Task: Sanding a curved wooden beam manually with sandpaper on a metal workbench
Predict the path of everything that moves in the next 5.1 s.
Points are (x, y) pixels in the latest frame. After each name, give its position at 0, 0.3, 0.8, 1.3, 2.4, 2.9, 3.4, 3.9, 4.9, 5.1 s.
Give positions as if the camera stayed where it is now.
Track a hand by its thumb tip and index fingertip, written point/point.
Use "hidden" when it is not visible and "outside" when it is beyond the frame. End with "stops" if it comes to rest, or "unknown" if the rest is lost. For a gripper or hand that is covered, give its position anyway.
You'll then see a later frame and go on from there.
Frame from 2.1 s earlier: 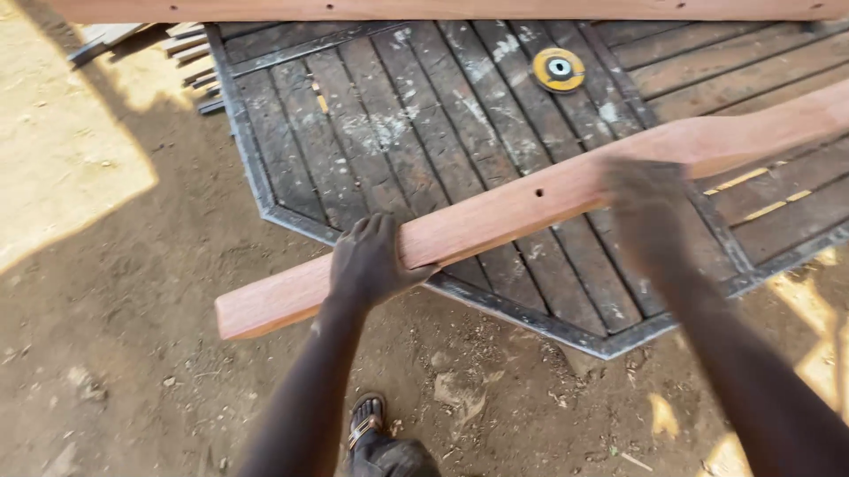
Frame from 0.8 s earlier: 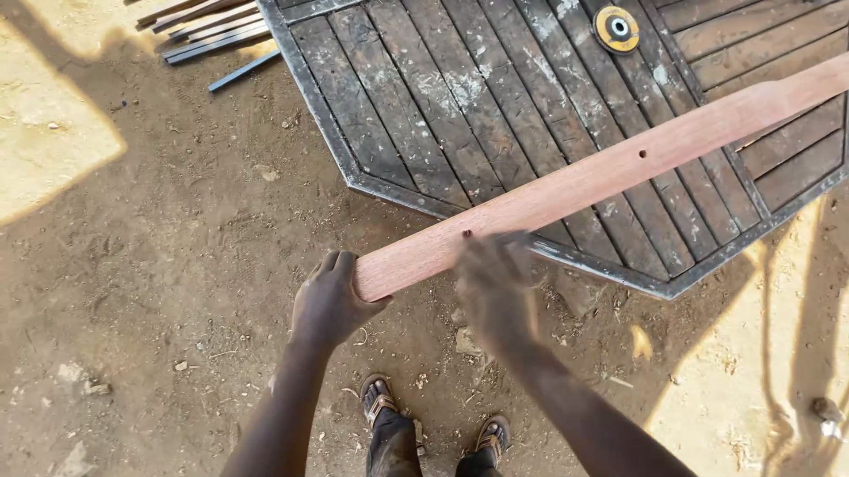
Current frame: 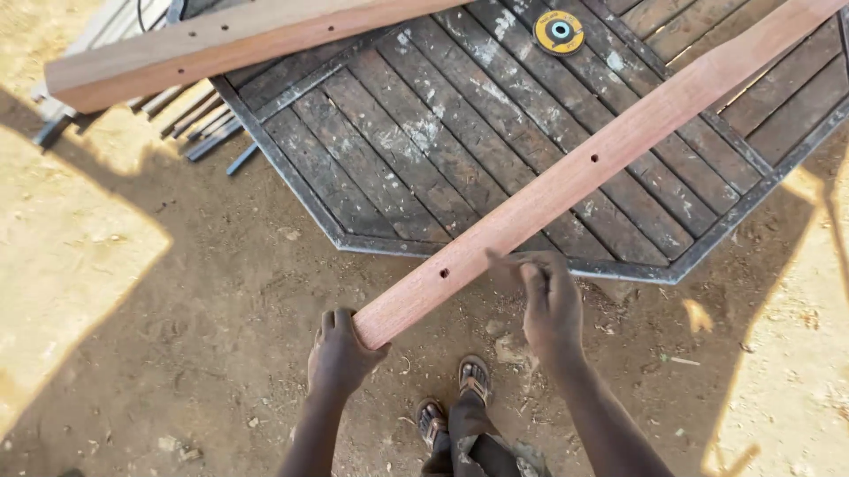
curved pinkish wooden beam: (610, 151) (626, 137) (593, 146) (540, 192) (551, 206) (561, 206) (555, 209) (569, 199) stops
dark sandpaper piece: (520, 265) (513, 259) (491, 261) (466, 270) (546, 246) (467, 293) (454, 298) (600, 210) (467, 288) (525, 252)
left hand: (389, 348)/(353, 319) (443, 314)/(400, 272) (473, 235)/(455, 234) (469, 229)/(468, 220) (516, 213)/(506, 209) (519, 215)/(515, 213) (516, 210)/(511, 210) (520, 216)/(510, 208) stops
right hand: (529, 264)/(520, 262) (540, 236)/(545, 255) (524, 221)/(532, 230) (495, 259)/(502, 265) (548, 231)/(544, 249) (467, 285)/(456, 290) (453, 289)/(448, 296) (602, 195)/(594, 210) (473, 279)/(462, 285) (529, 238)/(525, 251)

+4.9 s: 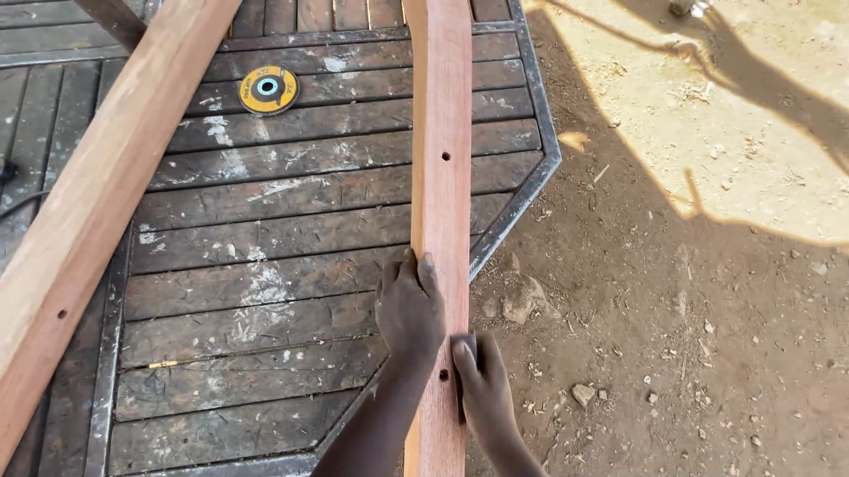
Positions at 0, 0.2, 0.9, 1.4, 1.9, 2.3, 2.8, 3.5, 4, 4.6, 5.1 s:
curved pinkish wooden beam: (443, 199) (439, 204) (449, 317) (443, 354) (445, 377) (438, 376) (442, 352) (435, 396) (442, 383) (437, 372) (436, 373)
dark sandpaper piece: (466, 355) (464, 270) (468, 426) outside outside (469, 298) (465, 426) (461, 365) (465, 443) (473, 423) outside
left hand: (428, 256)/(410, 252) (427, 254)/(410, 249) (440, 260)/(420, 270) (444, 259)/(419, 271) (436, 264)/(422, 273) (441, 259)/(415, 266) (438, 261)/(420, 267) (435, 267)/(426, 272) (435, 267)/(434, 287) (423, 263)/(425, 268) (431, 262)/(427, 263)
right hand: (461, 344)/(459, 355) (454, 259)/(462, 268) (455, 417)/(455, 431) outside outside (461, 290)/(465, 302) (455, 417)/(456, 428) (450, 370)/(463, 372) (449, 442)/(457, 441) (440, 448)/(476, 389) outside/(485, 455)

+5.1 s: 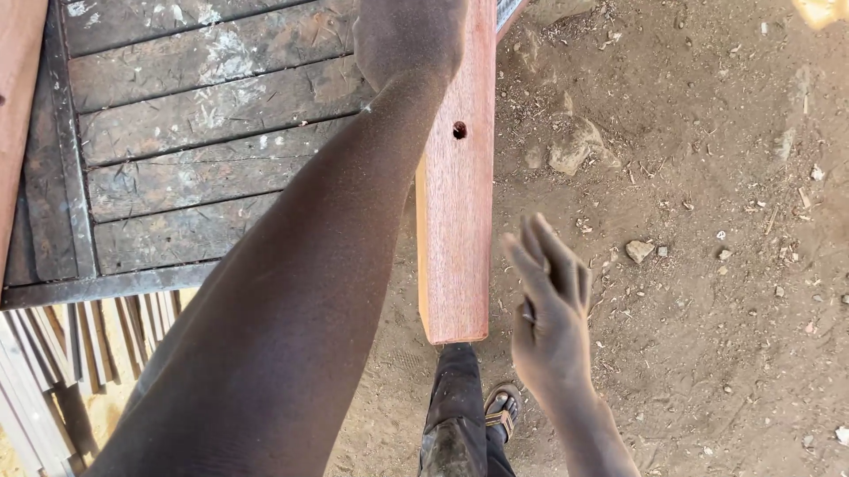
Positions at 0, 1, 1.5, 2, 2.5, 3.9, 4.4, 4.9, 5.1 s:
curved pinkish wooden beam: (458, 172) (451, 174) (452, 170) (454, 153) (482, 77) (461, 152) stops
dark sandpaper piece: (528, 291) (495, 335) (504, 277) (481, 198) (468, 142) (445, 255) (451, 241) (447, 295) (448, 258)
left hand: outside/(439, 7) (429, 0)/(433, 16) outside/(434, 13) outside/(446, 5) outside/(452, 12) outside/(452, 11) outside outside/(445, 4) outside/(437, 1)
right hand: (530, 296)/(517, 231) (496, 333)/(469, 294) (511, 327)/(506, 274) (452, 230)/(450, 182) (426, 195)/(412, 145) (431, 300)/(413, 257) (417, 289)/(414, 225) (426, 333)/(412, 263) (422, 295)/(411, 236)

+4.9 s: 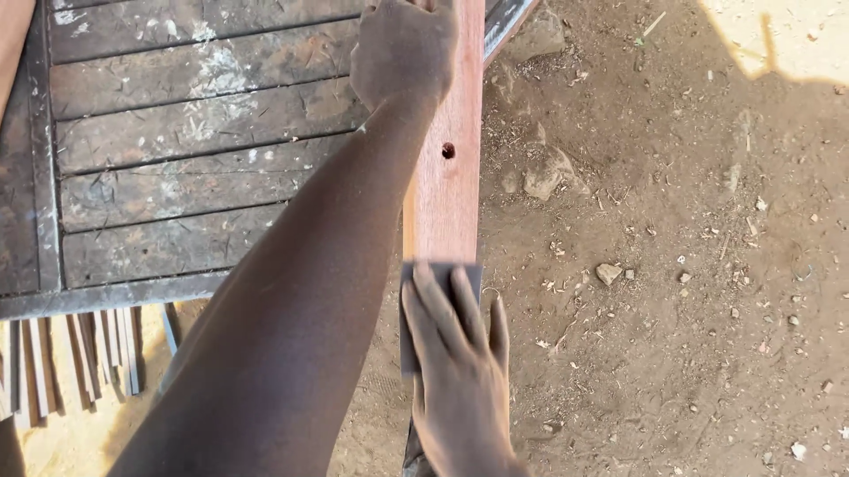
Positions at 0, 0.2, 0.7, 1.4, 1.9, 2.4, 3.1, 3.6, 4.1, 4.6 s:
curved pinkish wooden beam: (446, 172) (448, 170) (452, 167) (430, 210) (466, 91) (459, 88) outside outside outside outside
dark sandpaper piece: (438, 313) (440, 276) (462, 234) (476, 140) (462, 167) (470, 164) outside outside outside outside
left hand: (426, 2)/(438, 41) (425, 19)/(431, 37) outside/(411, 27) outside/(429, 30) outside/(418, 20) outside/(432, 13) (399, 16)/(418, 20) (397, 16)/(424, 26) (397, 14)/(425, 50) (437, 48)/(411, 40)
right hand: (416, 351)/(405, 280) (413, 313)/(405, 254) (438, 254)/(434, 204) (450, 182)/(449, 125) (432, 211)/(433, 150) (443, 195)/(437, 145) (422, 16)/outside outside (416, 5)/outside outside

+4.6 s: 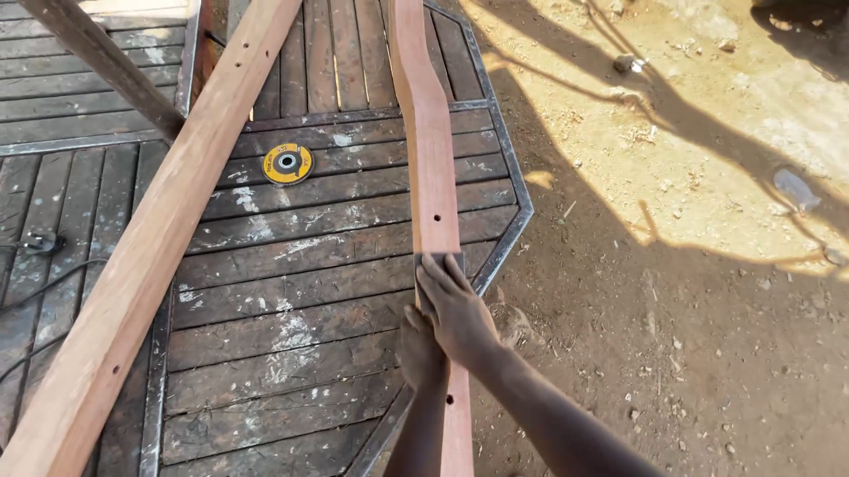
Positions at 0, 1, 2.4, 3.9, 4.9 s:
curved pinkish wooden beam: (431, 166) (441, 147) (416, 114) stops
dark sandpaper piece: (439, 274) (460, 267) (430, 102) (424, 152) (432, 137)
left hand: (431, 321)/(413, 311) (439, 300)/(424, 311) (413, 201)/(413, 228) stops
right hand: (419, 306)/(418, 269) (463, 295)/(441, 266) (419, 123)/(408, 111) (430, 175)/(402, 146) (450, 162)/(417, 140)

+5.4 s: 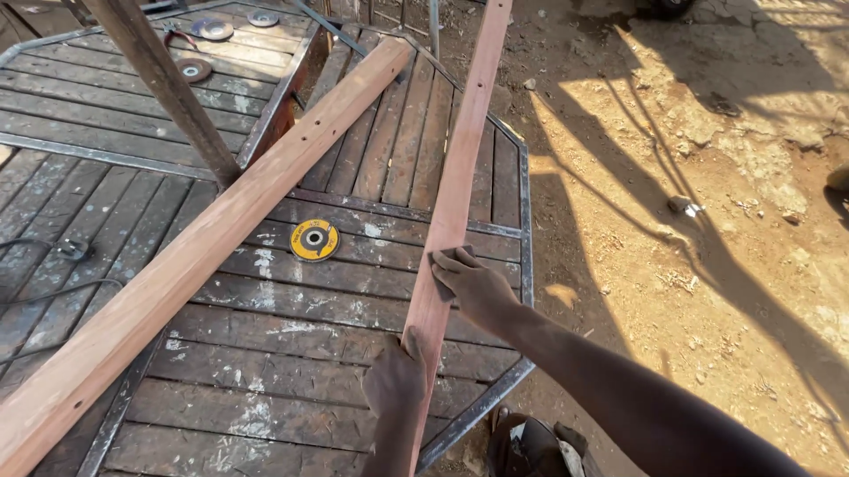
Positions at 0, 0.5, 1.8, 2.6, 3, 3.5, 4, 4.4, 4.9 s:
curved pinkish wooden beam: (444, 238) (443, 222) (462, 165) (465, 162) (459, 212) (453, 217) stops
dark sandpaper piece: (451, 269) (458, 236) (472, 116) (453, 186) (454, 195) (478, 169) (477, 193) (468, 179) (471, 174)
left hand: (411, 325)/(403, 350) (412, 328)/(401, 348) (465, 215)/(432, 206) (470, 216)/(432, 208) (478, 226)/(437, 213) (464, 267)/(423, 257) stops
right hand: (458, 288)/(431, 259) (441, 255)/(442, 225) (468, 135)/(455, 127) (457, 197)/(441, 194) (462, 201)/(442, 197) (479, 194)/(464, 186) (487, 205)/(465, 196) (480, 203)/(459, 190) (489, 190)/(463, 180)

